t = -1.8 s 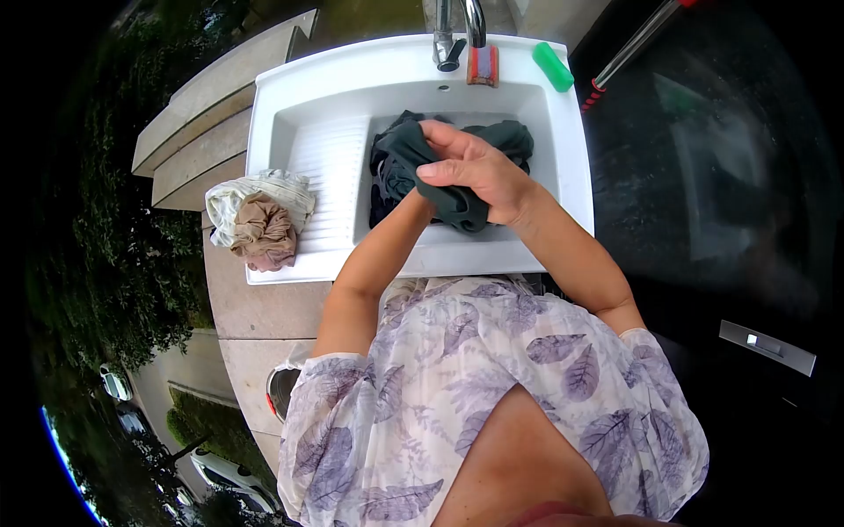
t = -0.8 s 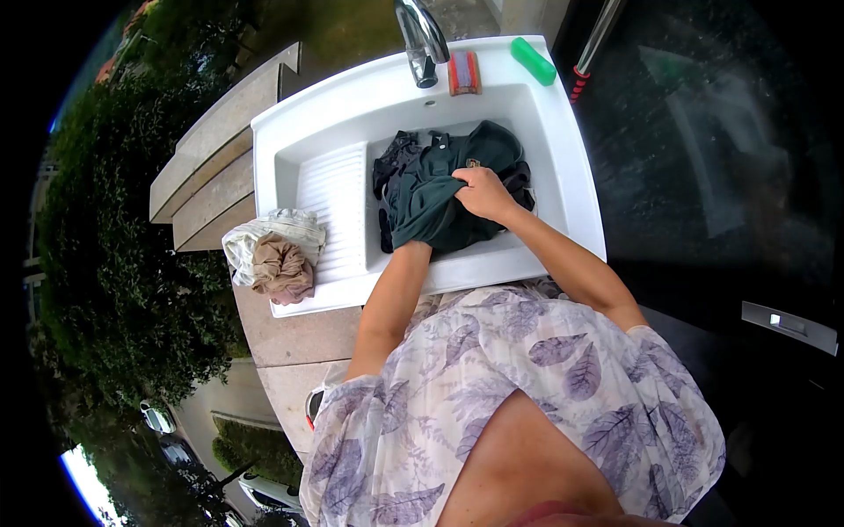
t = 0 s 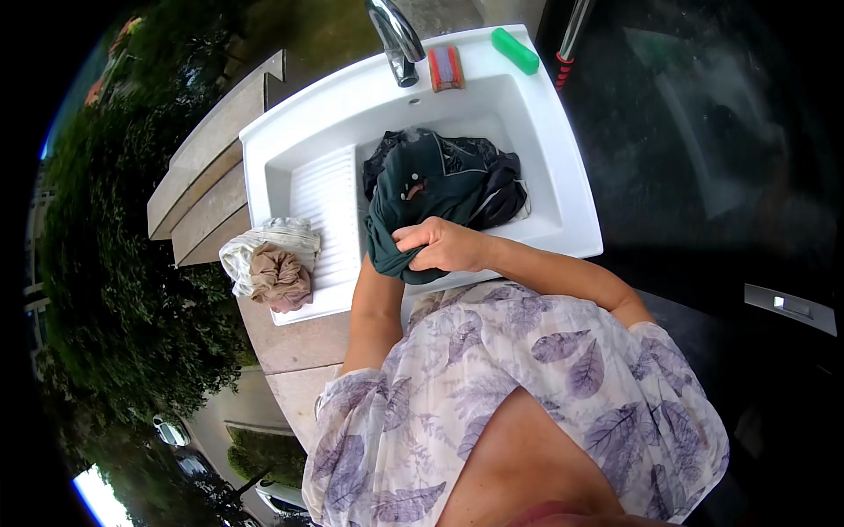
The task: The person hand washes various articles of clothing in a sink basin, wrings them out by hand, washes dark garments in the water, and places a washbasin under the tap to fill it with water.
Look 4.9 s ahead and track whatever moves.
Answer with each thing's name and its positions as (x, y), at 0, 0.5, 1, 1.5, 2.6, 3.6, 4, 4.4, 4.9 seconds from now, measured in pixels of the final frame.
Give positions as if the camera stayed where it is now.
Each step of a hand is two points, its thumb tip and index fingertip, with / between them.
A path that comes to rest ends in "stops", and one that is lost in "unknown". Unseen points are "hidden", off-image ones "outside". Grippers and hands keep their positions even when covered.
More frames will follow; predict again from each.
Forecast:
dark green shirt: (422, 198) (415, 202) (452, 187) (361, 172) (419, 179) (431, 186) (382, 156) (415, 187) (348, 132)
left hand: (424, 173)/(428, 159) (428, 166)/(433, 150) (385, 214)/(391, 218) (171, 149)/(190, 138) (423, 205)/(397, 211) (352, 178)/(360, 165) (308, 124)/(332, 105) (370, 164)/(355, 120) (469, 171)/(361, 89)
right hand: (415, 268)/(394, 268) (428, 258)/(432, 255) (512, 109)/(512, 115) (511, 78)/(517, 66) (459, 173)/(464, 170) (479, 133)/(475, 122) (414, 51)/(391, 51) (451, 126)/(443, 111) unknown

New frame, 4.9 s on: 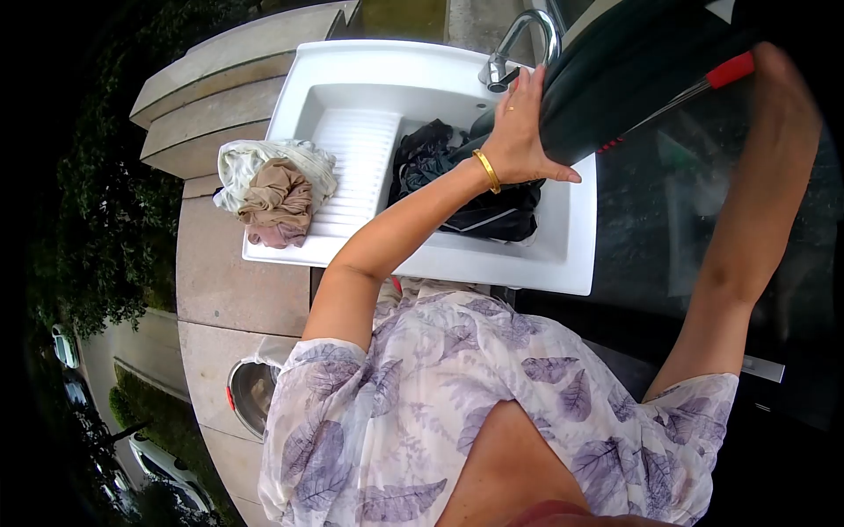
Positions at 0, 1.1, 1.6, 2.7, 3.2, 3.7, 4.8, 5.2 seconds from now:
dark green shirt: (587, 99) (479, 170) (471, 165) (470, 153) (488, 156) (529, 137) (460, 155) (459, 181)
left hand: (572, 185)/(534, 70) (449, 156)/(469, 139) (451, 157)/(453, 145) (443, 161)/(440, 152) (441, 140)/(443, 129) (537, 148)/(568, 120) (459, 126)/(446, 120) (470, 144)/(452, 125)

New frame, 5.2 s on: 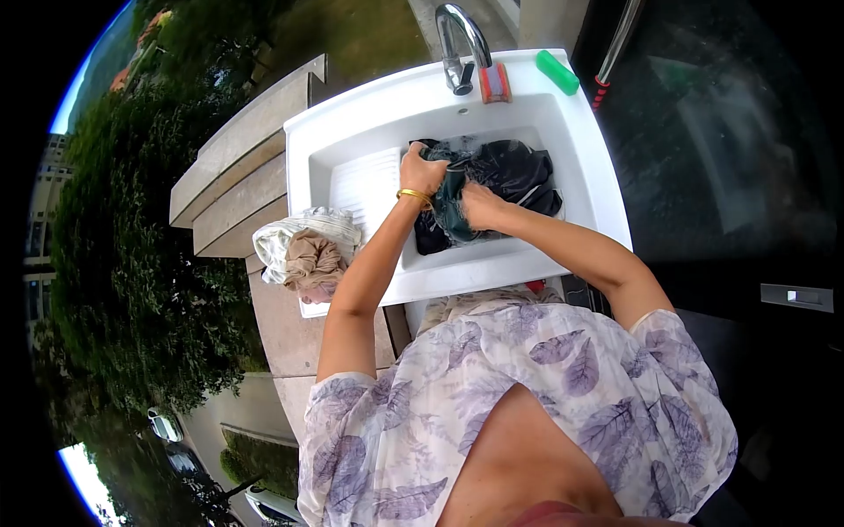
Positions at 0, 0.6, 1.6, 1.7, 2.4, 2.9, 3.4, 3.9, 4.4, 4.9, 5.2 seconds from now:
dark green shirt: (451, 195) (452, 191) (460, 170) (462, 160) (449, 183) (463, 207) (449, 159) (354, 86) (359, 97) stops
small dark navy garment: (430, 235) (430, 235) (430, 235) (430, 235) (430, 235) (430, 235) (430, 235) (430, 235) (430, 235) (439, 220) (441, 225)
black shorts with white pockets and trim: (512, 177) (512, 177) (512, 177) (512, 177) (512, 177) (512, 177) (512, 177) (512, 177) (512, 177) (494, 169) (505, 178)
left hand: (445, 161)/(427, 149) (439, 167)/(427, 146) (391, 147)/(430, 129) (379, 149)/(431, 118) (427, 129)/(438, 137) (461, 174)/(459, 174) (448, 167)/(440, 159) (342, 90)/(321, 85) (363, 106)/(328, 94) (454, 185)/(439, 164) (451, 207)/(442, 200)
right hand: (459, 212)/(458, 198) (443, 198)/(448, 174) (488, 167)/(468, 176) (487, 161)/(472, 166) (450, 193)/(445, 178) (458, 231)/(469, 196) (456, 195)/(470, 155) (492, 194)/(500, 151) (542, 231)/(544, 204) (502, 208)/(489, 175) (510, 227)/(504, 206)

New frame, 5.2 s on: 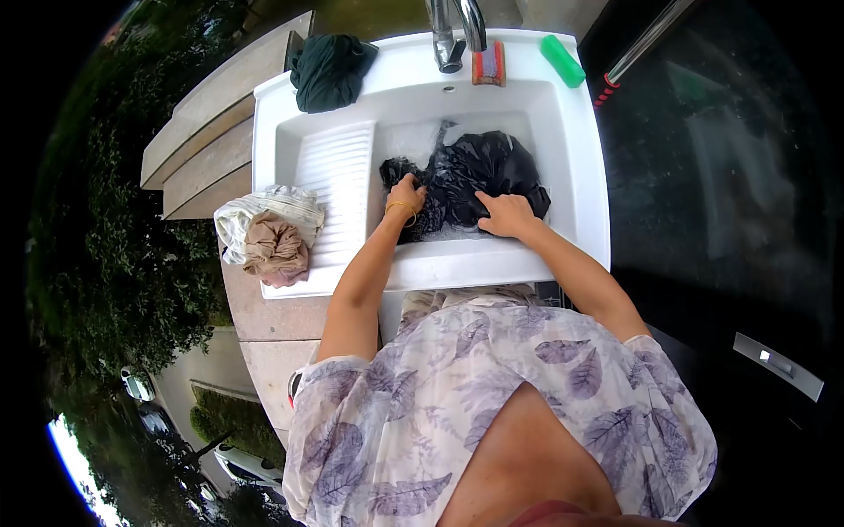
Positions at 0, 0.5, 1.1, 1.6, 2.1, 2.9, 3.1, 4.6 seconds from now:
small dark navy garment: (411, 211) (429, 210) (401, 193) (350, 137) (402, 116) (468, 137) (491, 140) (430, 98)
black shorts with white pockets and trim: (485, 177) (495, 190) (481, 203) (453, 197) (457, 213) (454, 203) stops
left hand: (424, 190)/(416, 181) (432, 201)/(414, 192) (376, 177)/(377, 185) (328, 148)/(337, 134) (388, 109)/(388, 106) (475, 135)/(458, 139) (533, 156)/(509, 163) (470, 125)/(424, 83)
right hand: (485, 222)/(482, 197) (506, 230)/(517, 224) (490, 170)/(493, 157) (452, 158)/(457, 145) (431, 205)/(433, 196) (498, 127)/(476, 135) (510, 128)/(487, 129) (426, 68)/(424, 63)

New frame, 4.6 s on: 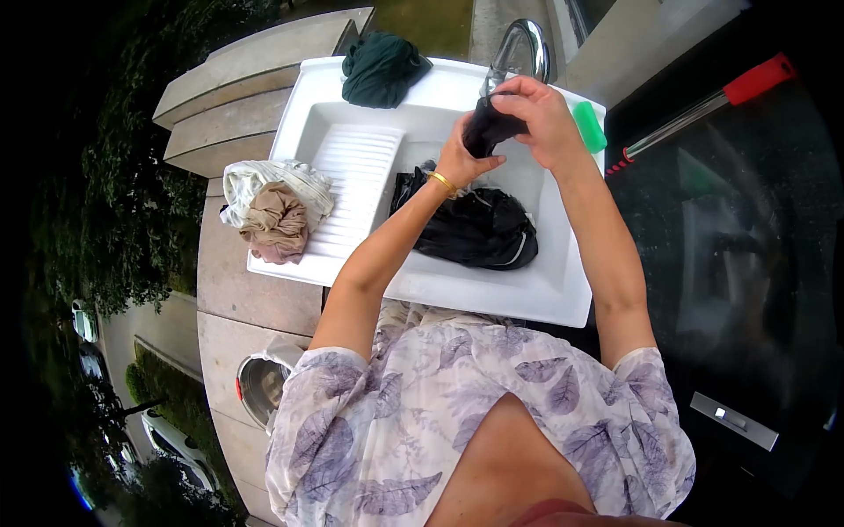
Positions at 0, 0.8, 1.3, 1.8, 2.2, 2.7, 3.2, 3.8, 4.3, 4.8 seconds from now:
small dark navy garment: (491, 126) (505, 177) (467, 185) (463, 160) (457, 190) (461, 136) (427, 67) stops
black shorts with white pockets and trim: (472, 227) (472, 227) (472, 227) (472, 227) (472, 227) (472, 227) (461, 220) (463, 219) (456, 211) (462, 188)
left hand: (503, 161)/(473, 111) (520, 174)/(506, 160) (469, 141)/(484, 132) (480, 133)/(476, 139) (462, 172)/(451, 178) (445, 118)/(438, 116) (431, 107)/(436, 90) (507, 279)/(490, 251) (480, 225)/(482, 220) (466, 172)/(489, 156)
right hand: (497, 100)/(496, 95) (522, 167)/(499, 174) (483, 181)/(463, 177) (443, 193)/(454, 181) (464, 215)/(467, 204) (486, 219)/(519, 173) (528, 247)/(537, 228) (540, 246)/(536, 231) (533, 266)/(528, 237) (474, 239)/(499, 161)

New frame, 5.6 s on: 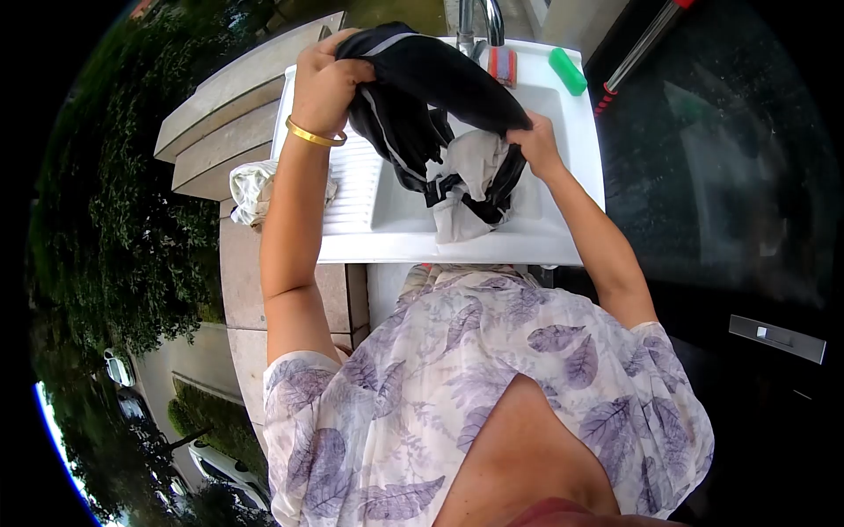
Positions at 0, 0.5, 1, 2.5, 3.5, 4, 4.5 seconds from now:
black shorts with white pockets and trim: (435, 116) (467, 127) (480, 150) (477, 156) (517, 111) (439, 161) (527, 126)
left hand: (368, 73)/(382, 46) (425, 167)/(388, 98) (488, 178)/(488, 143) (458, 172)/(458, 153) (444, 62)/(471, 5) (362, 148)/(341, 129) (517, 127)/(543, 39)
right hand: (507, 135)/(497, 119) (532, 85)/(525, 68) (519, 116)/(524, 102) (506, 168)/(505, 159) (534, 176)/(526, 174) (514, 168)/(513, 181) (512, 115)/(458, 128)

